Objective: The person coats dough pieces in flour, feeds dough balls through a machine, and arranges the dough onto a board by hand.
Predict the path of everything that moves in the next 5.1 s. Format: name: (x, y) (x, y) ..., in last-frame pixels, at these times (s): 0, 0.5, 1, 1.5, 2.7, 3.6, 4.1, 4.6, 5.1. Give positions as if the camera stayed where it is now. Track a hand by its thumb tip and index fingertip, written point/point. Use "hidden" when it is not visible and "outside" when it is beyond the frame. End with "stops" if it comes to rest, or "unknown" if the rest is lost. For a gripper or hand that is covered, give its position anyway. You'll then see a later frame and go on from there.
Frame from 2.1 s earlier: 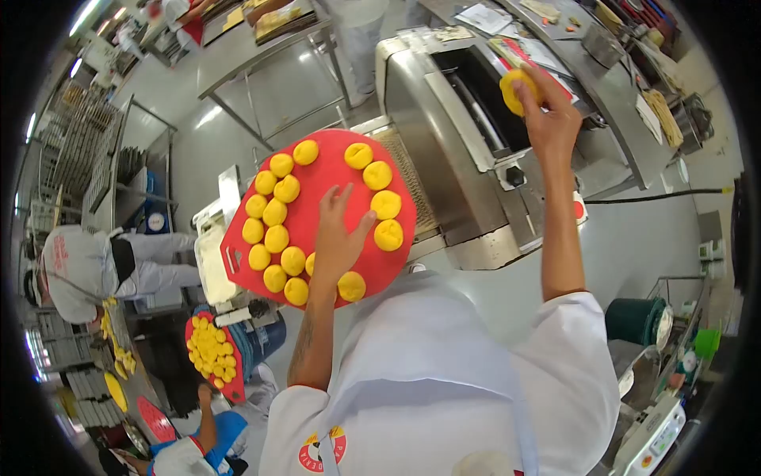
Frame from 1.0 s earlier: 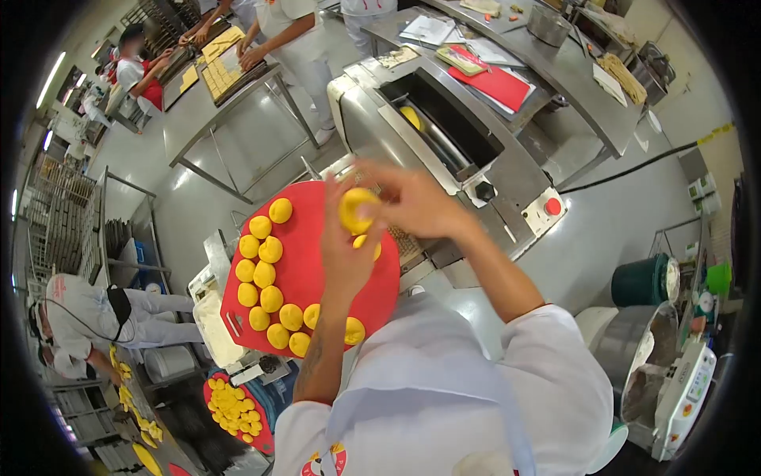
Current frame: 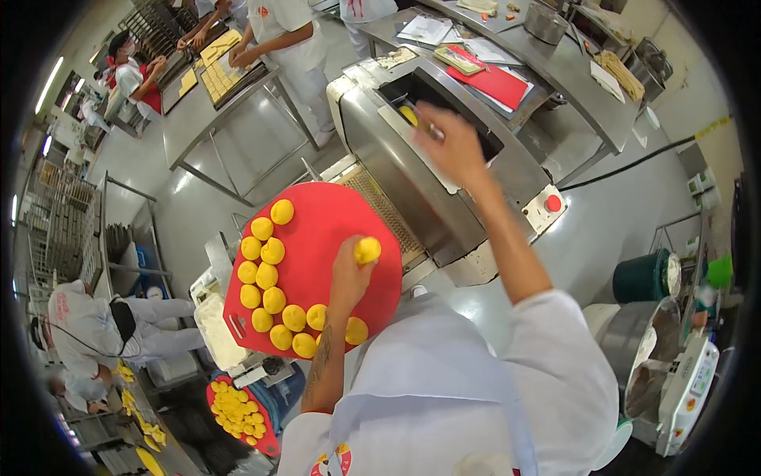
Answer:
yellow dough ball: (367, 250) (437, 155) hidden hidden hidden hidden hidden hidden hidden
yellow dough ball: (282, 212) (281, 211) (384, 213) (407, 113) hidden hidden hidden hidden hidden
bunch of yellow dough rolls: hidden hidden hidden hidden hidden (250, 325) (255, 327) (243, 347) (212, 316)
bunch of yellow dough rolls: hidden hidden hidden hidden hidden (222, 335) (233, 335) (206, 351) (176, 327)
left hand: (378, 262)/(362, 235) (301, 222)/(274, 209) (294, 231)/(269, 217) (265, 221)/(252, 214) (273, 314)/(277, 298) (219, 344)/(219, 348) (222, 344)/(228, 345) (203, 359)/(204, 354) (167, 347)/(170, 342)
right hand: (412, 134)/(421, 110) (450, 133)/(457, 113) (366, 205)/(364, 197) (399, 135)/(412, 106) (436, 121)/(431, 110) (205, 376)/(210, 366) (235, 344)/(248, 339) (207, 361)/(215, 352) (177, 337)/(181, 321)

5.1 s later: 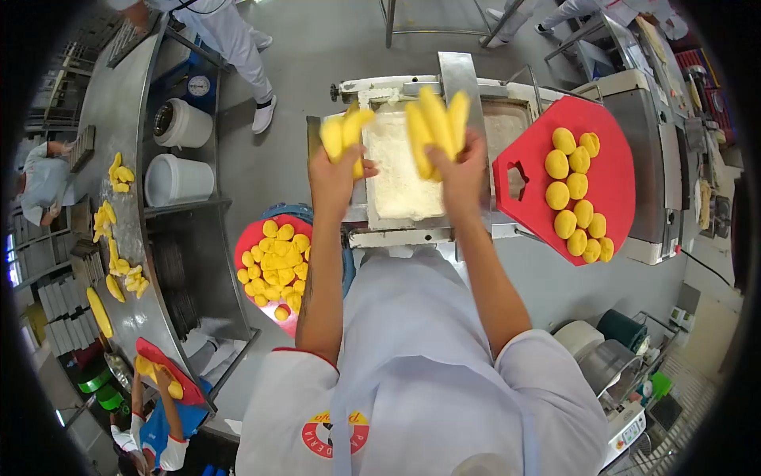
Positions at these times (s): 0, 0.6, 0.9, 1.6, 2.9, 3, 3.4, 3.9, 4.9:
bunch of yellow dough rolls: (342, 134) (372, 139) (372, 184) (333, 171) (116, 243) stops
bunch of yellow dough rolls: (435, 129) (429, 150) (428, 203) (432, 161) hidden hidden hidden hidden hidden
bunch of yellow dough rolls: (340, 139) (340, 139) (340, 139) (340, 139) (340, 139) (340, 139) (344, 126) (318, 147) (333, 185)
left hand: (359, 149)/(358, 143) (369, 159)/(371, 148) (371, 198)/(371, 183) (334, 193)/(335, 188) (316, 196)/(308, 193) (327, 166)/(307, 158) (360, 134)/(329, 118) (300, 144)/(319, 133) (308, 180)/(327, 163)
right hand: (431, 146)/(459, 128) (440, 171)/(432, 142) (435, 221)/(432, 194) (448, 176)/(447, 156) (352, 226)/(355, 225) (392, 214)/(393, 211) (423, 246)/(425, 239) (390, 199)/(393, 188) (467, 138)/(478, 109)

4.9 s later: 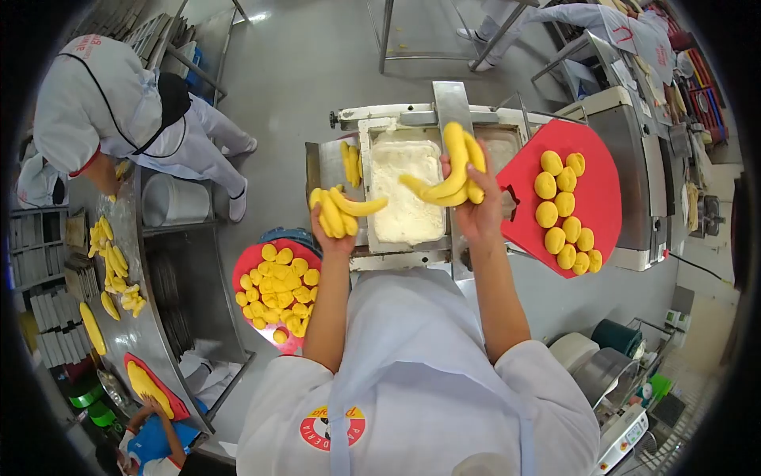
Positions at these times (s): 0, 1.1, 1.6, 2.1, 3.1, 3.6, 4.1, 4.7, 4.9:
bunch of yellow dough rolls: (338, 211) (342, 193) (348, 245) (314, 260) (403, 220) (407, 223) (225, 325) hidden hidden
bunch of yellow dough rolls: (447, 173) (396, 192) stops
yellow dough roll: (474, 164) (451, 179) (445, 228) (389, 263) (492, 238) (474, 233) (273, 268) hidden hidden
left hand: (314, 206)/(332, 190) (345, 184)/(341, 178) (349, 247)/(342, 230) (312, 264)/(312, 249) (401, 241)/(400, 229) (398, 234)/(393, 222) (217, 341)/(218, 332) (265, 268)/(271, 264) (340, 201)/(341, 196)
right hand: (467, 168)/(475, 140) (445, 185)/(453, 162) (449, 235)/(449, 219) (388, 257)/(386, 252) (498, 245)/(497, 228) (481, 241)/(477, 226) (268, 267)/(268, 261) (360, 235)/(359, 232) (424, 228)/(419, 225)

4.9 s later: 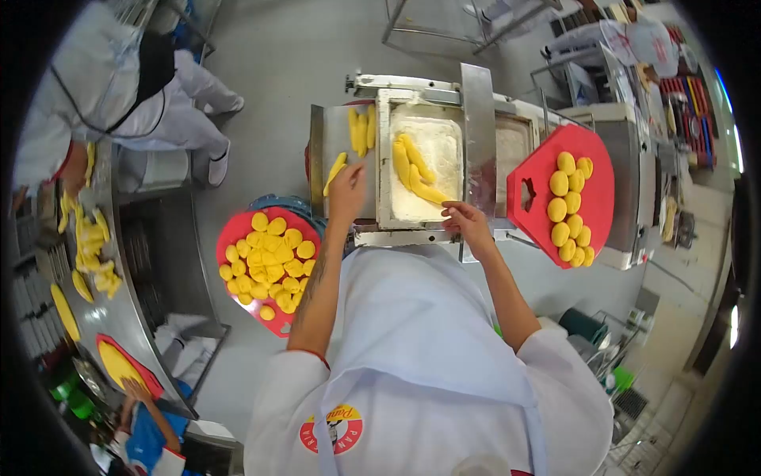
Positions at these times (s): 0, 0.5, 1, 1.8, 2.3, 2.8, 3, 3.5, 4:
bunch of yellow dough rolls: (415, 170) (420, 174) (415, 174) (65, 283) hidden hidden hidden hidden hidden
pair of yellow dough rolls: (335, 173) (335, 173) (335, 173) (335, 173) (335, 173) (342, 166) (350, 176) (443, 193) (451, 171)
left hand: (362, 172)/(363, 167) (408, 156)/(412, 148) (410, 182)/(407, 166) (71, 306)/(61, 308) (223, 237)/(216, 234) (351, 178)/(333, 165) (353, 168)/(347, 170) (369, 131)/(347, 133) (366, 131)/(350, 131)
right hand: (449, 210)/(442, 205) (433, 194)/(437, 186) (422, 186)/(428, 176) (64, 276)/(50, 255) (370, 177)/(363, 172) (438, 210)/(436, 199) (399, 192)/(405, 173) (437, 207)/(439, 193) (447, 189)/(456, 166)

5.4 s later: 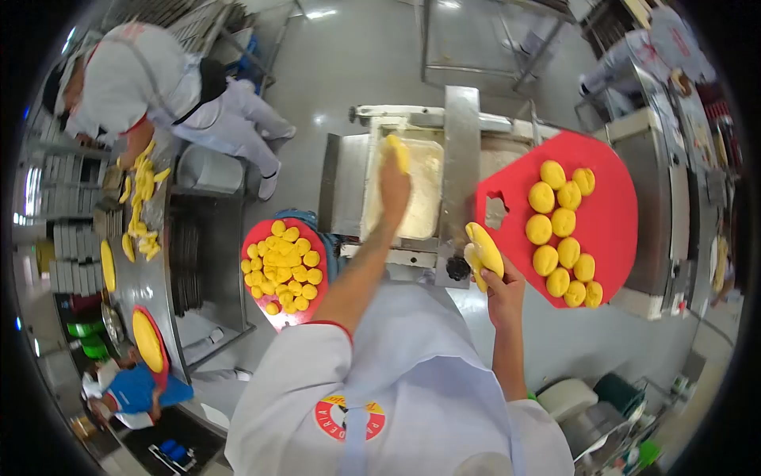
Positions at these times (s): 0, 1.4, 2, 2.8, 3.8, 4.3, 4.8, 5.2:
yellow dough ball: (592, 294) (592, 294) (592, 294) (638, 293) hidden hidden hidden hidden
yellow dough ball: (583, 181) (583, 181) (583, 181) (601, 195) (697, 251) hidden hidden hidden
yellow dough ball: (552, 175) (552, 175) (552, 175) (552, 175) (553, 178) (577, 195) (577, 192) (698, 257)
yellow dough ball: (568, 195) (568, 195) (568, 195) (568, 195) (568, 195) (577, 199) hidden (719, 244)
yellow dough ball: (562, 223) (562, 223) (562, 223) (562, 223) (562, 223) (562, 223) (562, 223) (595, 216)
left hand: (399, 167)/(390, 145) (255, 327)/(257, 324) (331, 184)/(329, 167) (605, 207)/(613, 182) (556, 190)/(540, 160) (553, 156)/(559, 159) (564, 191)/(559, 172) (691, 257)/(699, 239)
right hand: (484, 273)/(487, 254) (337, 253)/(341, 241) (517, 342)/(514, 331) (650, 295)/(647, 281) (705, 248)/(707, 245) (569, 198)/(584, 179) unknown

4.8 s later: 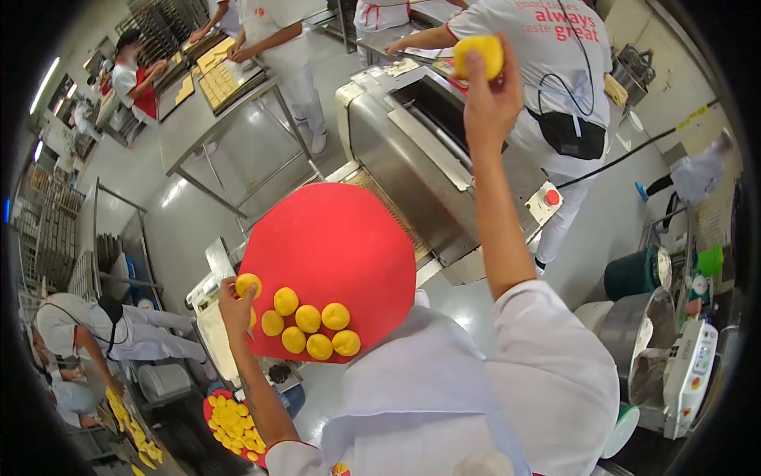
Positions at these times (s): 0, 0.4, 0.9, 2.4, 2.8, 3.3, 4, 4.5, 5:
yellow dough ball: (247, 286) (406, 191) (487, 151) hidden hidden hidden hidden hidden hidden
yellow dough ball: (478, 57) (455, 116) hidden hidden hidden hidden hidden hidden hidden
yellow dough ball: (250, 318) (250, 318) hidden (515, 67) (440, 115) hidden hidden hidden hidden
yellow dough ball: (285, 301) (320, 263) (363, 217) hidden hidden hidden hidden hidden hidden
yellow dough ball: (272, 322) (272, 322) hidden (285, 293) (382, 226) (461, 153) hidden hidden hidden
yellow dough ball: (335, 317) (335, 317) (335, 317) (335, 317) (336, 314) (336, 311) (499, 56) (450, 113) hidden
yellow dough ball: (294, 339) (294, 339) (294, 339) (294, 339) (294, 339) (295, 340) (297, 342) (402, 211) (467, 147)
yellow dough ball: (308, 318) (308, 318) (308, 318) (308, 318) (308, 318) (308, 318) (308, 318) (308, 318) (314, 292)
left hand: (252, 287)/(238, 279) (404, 200)/(388, 171) (398, 183)/(390, 172) (291, 292)/(275, 283) (395, 244)/(361, 201) (348, 310)/(335, 303) (307, 337)/(289, 329) (328, 287)/(299, 265) (329, 300)/(303, 287)
right hand: (477, 51)/(491, 34) (410, 202)/(403, 169) (419, 229)/(410, 183) (500, 64)/(511, 43) (385, 226)/(378, 195) (419, 206)/(420, 175) (476, 55)/(495, 35) (394, 223)/(389, 174) (404, 241)/(404, 209)

